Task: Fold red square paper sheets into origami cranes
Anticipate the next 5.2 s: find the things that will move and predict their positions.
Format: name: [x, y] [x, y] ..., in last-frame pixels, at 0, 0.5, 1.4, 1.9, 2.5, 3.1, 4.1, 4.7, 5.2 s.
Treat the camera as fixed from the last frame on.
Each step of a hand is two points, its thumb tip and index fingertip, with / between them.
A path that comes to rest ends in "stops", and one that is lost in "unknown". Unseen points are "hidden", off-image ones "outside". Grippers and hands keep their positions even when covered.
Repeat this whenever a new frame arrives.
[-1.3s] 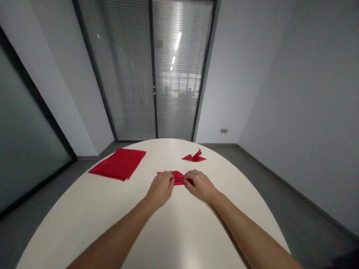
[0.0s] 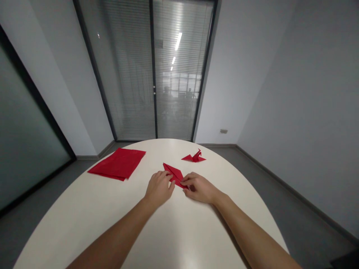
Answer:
partly folded red origami paper: [176, 176] [176, 177] [180, 180] stops
left hand: [173, 180]/[174, 177] [175, 185]/[175, 174] [175, 189]/[181, 178] [178, 190]/[181, 180] [177, 189]/[182, 182] [178, 191]/[186, 181] [181, 193]/[186, 186] [182, 193]/[185, 188] [182, 195]/[180, 189]
right hand: [186, 191]/[179, 185] [186, 187]/[179, 188] [188, 188]/[178, 181] [187, 183]/[178, 181] [187, 178]/[182, 173] [186, 180]/[181, 177] [184, 178]/[181, 177] [186, 178]/[185, 177] [188, 176]/[187, 176]

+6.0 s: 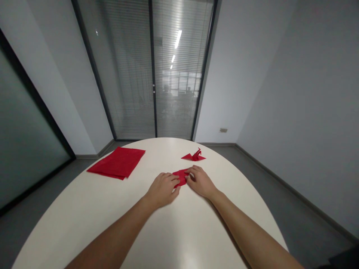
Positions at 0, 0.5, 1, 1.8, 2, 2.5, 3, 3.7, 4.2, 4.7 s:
left hand: [179, 187]/[182, 184] [176, 183]/[176, 180] [175, 182]/[177, 178] [176, 183]/[178, 178] [177, 185]/[180, 177] [173, 181]/[178, 181] [174, 182]/[177, 182] [175, 184]/[180, 174] [171, 177]/[176, 176] [173, 180]/[179, 177]
right hand: [187, 176]/[184, 174] [185, 181]/[181, 177] [183, 179]/[182, 179] [183, 179]/[182, 180] [185, 176]/[183, 179] [185, 180]/[180, 177] [186, 182]/[183, 183] [187, 174]/[182, 174] [183, 183]/[179, 177] [186, 178]/[181, 177]

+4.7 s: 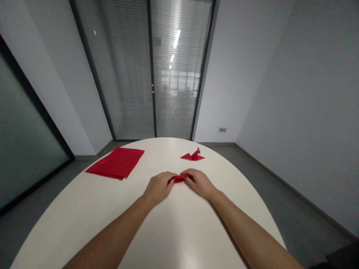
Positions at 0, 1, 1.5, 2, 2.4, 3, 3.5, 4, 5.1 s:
left hand: [172, 179]/[178, 177] [172, 177]/[175, 176] [174, 178]/[175, 178] [172, 177]/[171, 182] [171, 176]/[172, 174] [174, 182]/[177, 181] [170, 179]/[176, 178] [170, 182]/[177, 182] [175, 191]/[182, 186]
right hand: [186, 178]/[180, 177] [183, 178]/[182, 173] [183, 173]/[188, 181] [184, 175]/[180, 170] [181, 183]/[174, 177] [181, 183]/[178, 176] [185, 176]/[181, 178] [185, 177]/[179, 178] [184, 179]/[181, 176]

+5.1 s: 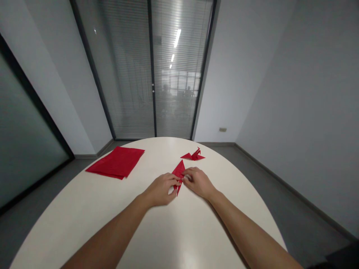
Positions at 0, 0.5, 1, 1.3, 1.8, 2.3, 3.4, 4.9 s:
left hand: [175, 190]/[182, 186] [173, 186]/[182, 181] [173, 186]/[183, 183] [174, 185]/[183, 183] [174, 188]/[182, 182] [174, 187]/[181, 182] [170, 178]/[175, 179] [172, 186]/[175, 172]
right hand: [184, 178]/[181, 176] [180, 187]/[180, 175] [178, 194]/[180, 168] [177, 193]/[179, 168] [182, 186]/[178, 174] [182, 183]/[178, 176] [182, 182]/[177, 183] [176, 191]/[175, 173]

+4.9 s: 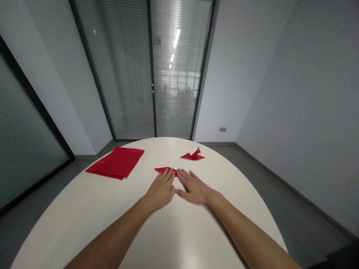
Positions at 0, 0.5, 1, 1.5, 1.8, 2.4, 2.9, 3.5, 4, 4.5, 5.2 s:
partly folded red origami paper: [173, 173] [174, 173] [175, 175] [177, 177] [178, 178] [178, 178] [178, 178] [179, 180] [179, 181] [179, 182] [177, 179]
left hand: [172, 186]/[174, 173] [171, 184]/[175, 169] [173, 184]/[177, 174] [174, 184]/[179, 176] [175, 184]/[180, 179] [175, 186]/[182, 187] [176, 184]/[181, 185] [176, 183]/[179, 181] [176, 183]/[178, 184] [176, 182]/[178, 181] [172, 177]/[174, 177]
right hand: [176, 192]/[175, 173] [176, 192]/[175, 172] [180, 186]/[173, 181] [183, 178]/[178, 176] [182, 179]/[178, 176] [184, 180]/[177, 180] [184, 182]/[181, 181] [182, 185]/[179, 181] [183, 185]/[179, 182] [184, 183]/[177, 178] [183, 178]/[179, 176]

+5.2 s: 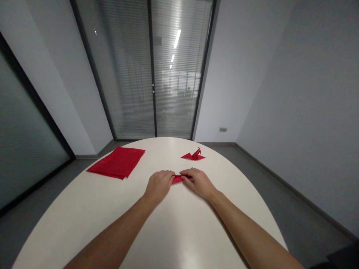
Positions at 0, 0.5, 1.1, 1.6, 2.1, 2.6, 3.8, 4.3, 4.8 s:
left hand: [172, 176]/[175, 177] [172, 174]/[174, 174] [174, 175]/[176, 171] [174, 178]/[176, 178] [173, 181]/[178, 180] stops
right hand: [183, 177]/[179, 175] [183, 177]/[180, 172] [182, 179]/[179, 179] [180, 182]/[179, 178] [182, 181]/[180, 180] [183, 182]/[180, 182] [181, 182]/[178, 174] [184, 179]/[190, 168] [180, 183]/[178, 171]

